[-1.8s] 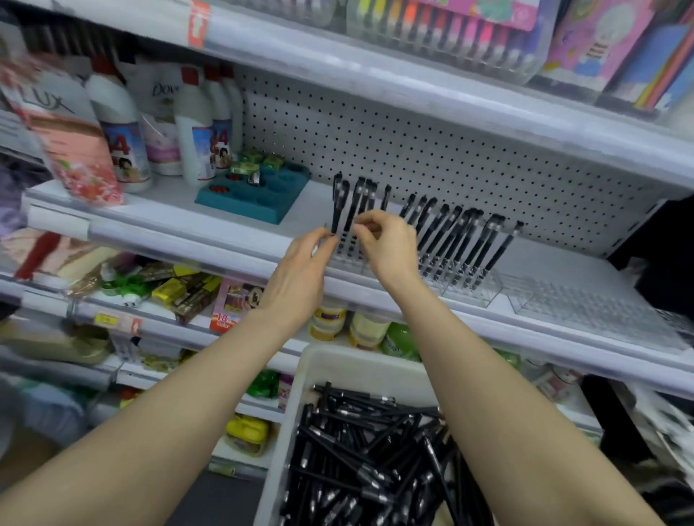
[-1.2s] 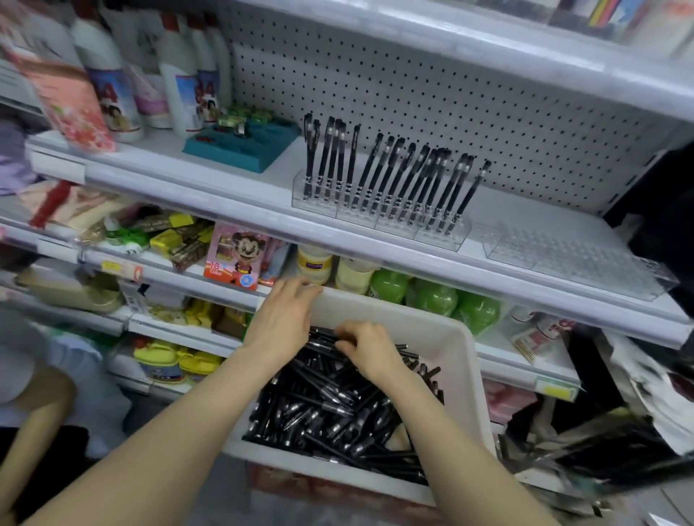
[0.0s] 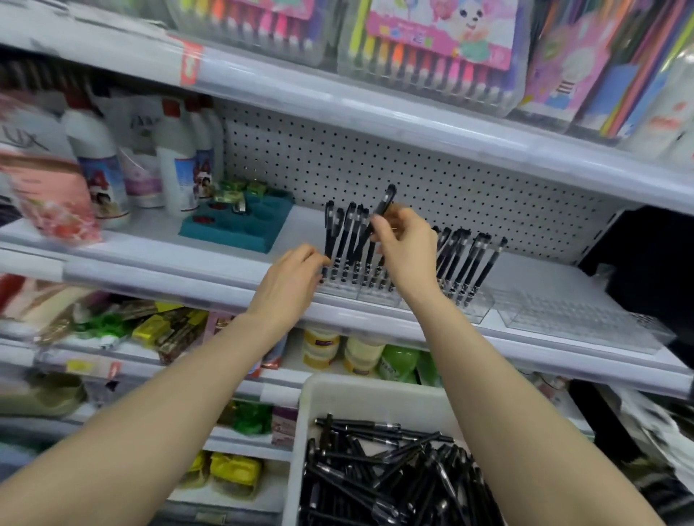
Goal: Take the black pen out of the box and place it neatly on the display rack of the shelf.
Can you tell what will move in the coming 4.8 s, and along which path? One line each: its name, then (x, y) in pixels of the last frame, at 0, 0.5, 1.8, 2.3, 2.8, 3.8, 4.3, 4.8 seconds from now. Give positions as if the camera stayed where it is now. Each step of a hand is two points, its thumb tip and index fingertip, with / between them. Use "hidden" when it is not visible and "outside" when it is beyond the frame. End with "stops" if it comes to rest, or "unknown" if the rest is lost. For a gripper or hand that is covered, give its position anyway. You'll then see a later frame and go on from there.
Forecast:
black pen: (372, 224) (347, 242) hidden hidden hidden hidden hidden hidden
black pen: hidden hidden (358, 429) (381, 416) (399, 323) (363, 235) (358, 243) hidden
left hand: (312, 274)/(324, 260) (314, 274)/(325, 263) (325, 403)/(345, 364) (358, 394)/(360, 374) (366, 343)/(365, 335) (322, 291)/(338, 264) (318, 293)/(337, 262) (354, 365)/(368, 338)
right hand: (376, 213)/(378, 214) (346, 235)/(348, 240) (388, 442)/(378, 434) (381, 420)/(379, 418) (411, 329)/(417, 320) (361, 229)/(362, 240) (356, 245)/(357, 250) (402, 345)/(395, 342)

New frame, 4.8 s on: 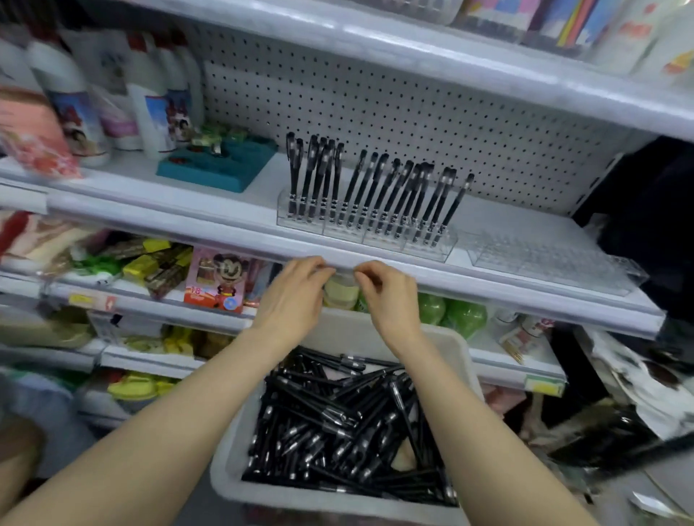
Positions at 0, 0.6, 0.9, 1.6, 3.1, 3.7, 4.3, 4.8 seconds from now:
black pen: hidden (337, 367) (344, 375) (355, 302) (334, 180) (340, 181) stops
black pen: hidden hidden hidden (340, 366) (340, 366) (340, 366) (337, 368) (351, 340)
left hand: (314, 293)/(329, 270) (309, 347)/(329, 310) (324, 346)/(341, 324) (345, 320)/(348, 311) (291, 240)/(308, 202) (329, 344)/(342, 330) (332, 364)/(337, 357) (345, 353)/(349, 342)
right hand: (358, 275)/(352, 273) (350, 375)/(356, 370) (354, 380)/(357, 374) (356, 301)/(363, 297) (341, 183)/(341, 178) (373, 337)/(365, 334) (359, 374)/(356, 366) (354, 349)/(360, 341)

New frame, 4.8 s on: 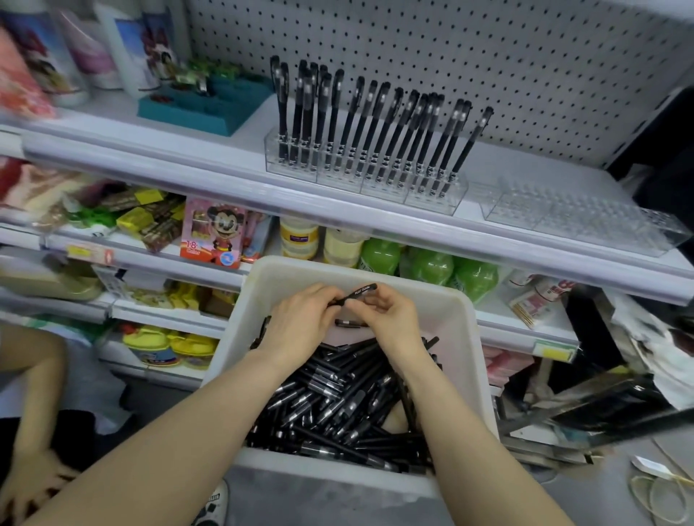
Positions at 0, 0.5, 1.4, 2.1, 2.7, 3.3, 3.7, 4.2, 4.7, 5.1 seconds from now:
black pen: (347, 296) (379, 190) (339, 130) hidden hidden hidden hidden hidden hidden hidden
black pen: (358, 324) (358, 324) (358, 324) (358, 324) (358, 324) (358, 324) (371, 189) (353, 85) (339, 118) hidden
left hand: (338, 308)/(342, 298) (314, 197)/(321, 164) (290, 190)/(310, 148) (331, 263)/(351, 243) (327, 309)/(342, 290) (326, 295)/(348, 272) (305, 194)/(327, 148) (292, 195)/(316, 148) (292, 196)/(316, 149) (304, 192)/(319, 149)
right hand: (347, 305)/(353, 297) (392, 170)/(392, 164) (335, 108)/(338, 115) (377, 250)/(370, 247) (367, 332)/(357, 329) (358, 322)/(353, 318) (380, 181)/(378, 179) (368, 83)/(367, 87) (347, 117)/(354, 122) (369, 155)/(368, 149)

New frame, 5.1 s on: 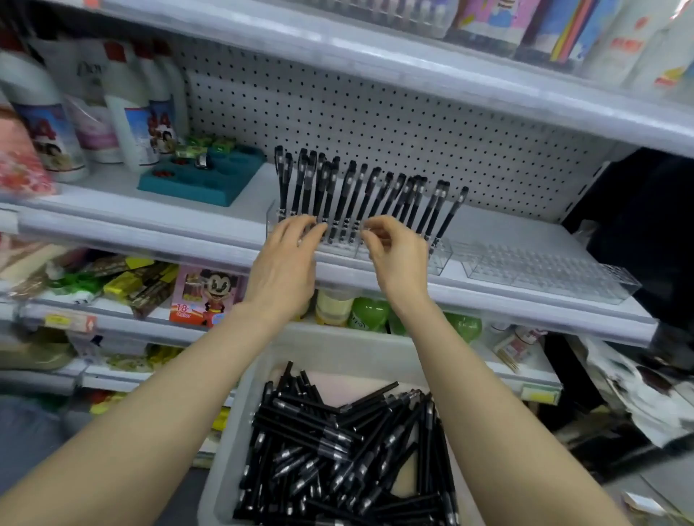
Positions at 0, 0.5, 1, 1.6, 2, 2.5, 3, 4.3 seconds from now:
black pen: (369, 397) (357, 404) (350, 389) (373, 335) (392, 236) (368, 182) (362, 204) hidden
left hand: (305, 262)/(319, 224) (325, 384)/(335, 366) (341, 393)/(344, 389) (341, 360)/(347, 362) (322, 262)/(334, 223) (307, 259)/(325, 218) (302, 262)/(322, 222) (326, 394)/(341, 386)
right hand: (366, 230)/(364, 224) (374, 403)/(349, 400) (353, 394)/(348, 388) (381, 330)/(381, 337) (403, 229)/(393, 230) (370, 172)/(371, 184) (353, 203)/(357, 207) (356, 418)/(359, 414)

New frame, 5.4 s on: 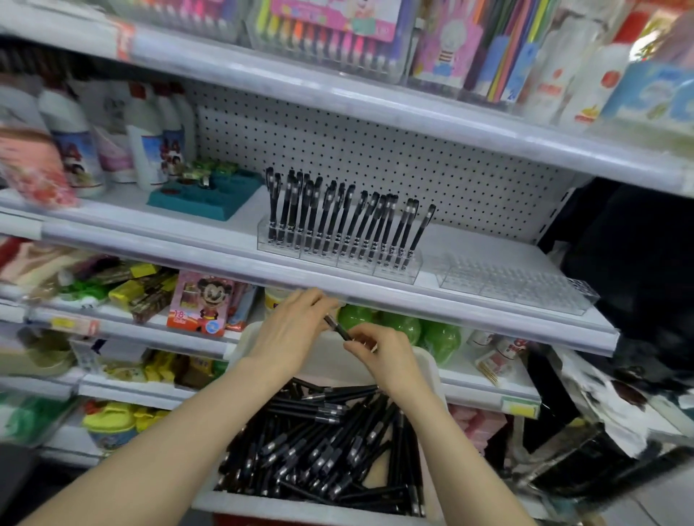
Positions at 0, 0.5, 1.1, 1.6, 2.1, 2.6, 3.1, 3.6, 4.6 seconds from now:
black pen: (339, 330) (371, 208) (350, 220) hidden hidden hidden hidden hidden hidden
black pen: hidden hidden hidden hidden (323, 390) (324, 384) (359, 294) (371, 201) (362, 223)
left hand: (326, 327)/(339, 300) (299, 265)/(312, 223) (294, 273)/(308, 235) (303, 273)/(313, 234) (311, 383)/(319, 366) (312, 386)/(315, 383) (327, 308)/(329, 286) (304, 267)/(320, 231) (301, 268)/(319, 234)
right hand: (345, 342)/(344, 336) (370, 208)/(372, 209) (344, 221)/(348, 228) (354, 243)/(353, 240) (334, 389)/(334, 388) (339, 378)/(348, 385) (368, 288)/(366, 288) (375, 192)/(375, 198) (353, 216)/(357, 228)

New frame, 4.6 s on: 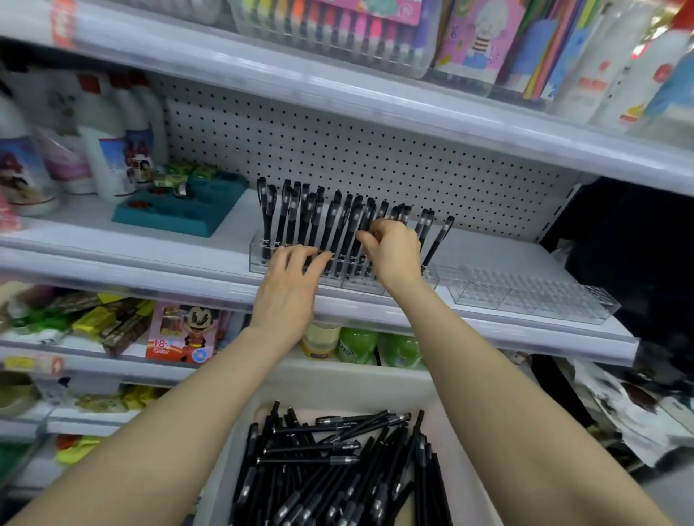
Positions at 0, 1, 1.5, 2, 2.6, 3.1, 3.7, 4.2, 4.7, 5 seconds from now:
black pen: hidden (324, 448) (328, 446) (353, 366) (402, 223) (375, 238) hidden hidden hidden hidden
left hand: (302, 292)/(321, 252) (318, 410)/(326, 397) (329, 427)/(329, 427) (345, 380)/(348, 382) (332, 293)/(340, 254) (333, 301)/(340, 258) (338, 318)/(349, 274) (337, 398)/(350, 385) (327, 428)/(333, 419) (340, 412)/(343, 401)
right hand: (360, 231)/(365, 245) (335, 457)/(339, 449) (342, 457)/(339, 455) (351, 367)/(358, 360) (408, 212)/(405, 218) (371, 232)/(376, 241) (380, 299)/(380, 291) (374, 388)/(366, 383) (374, 392)/(366, 387) (374, 394)/(365, 390)

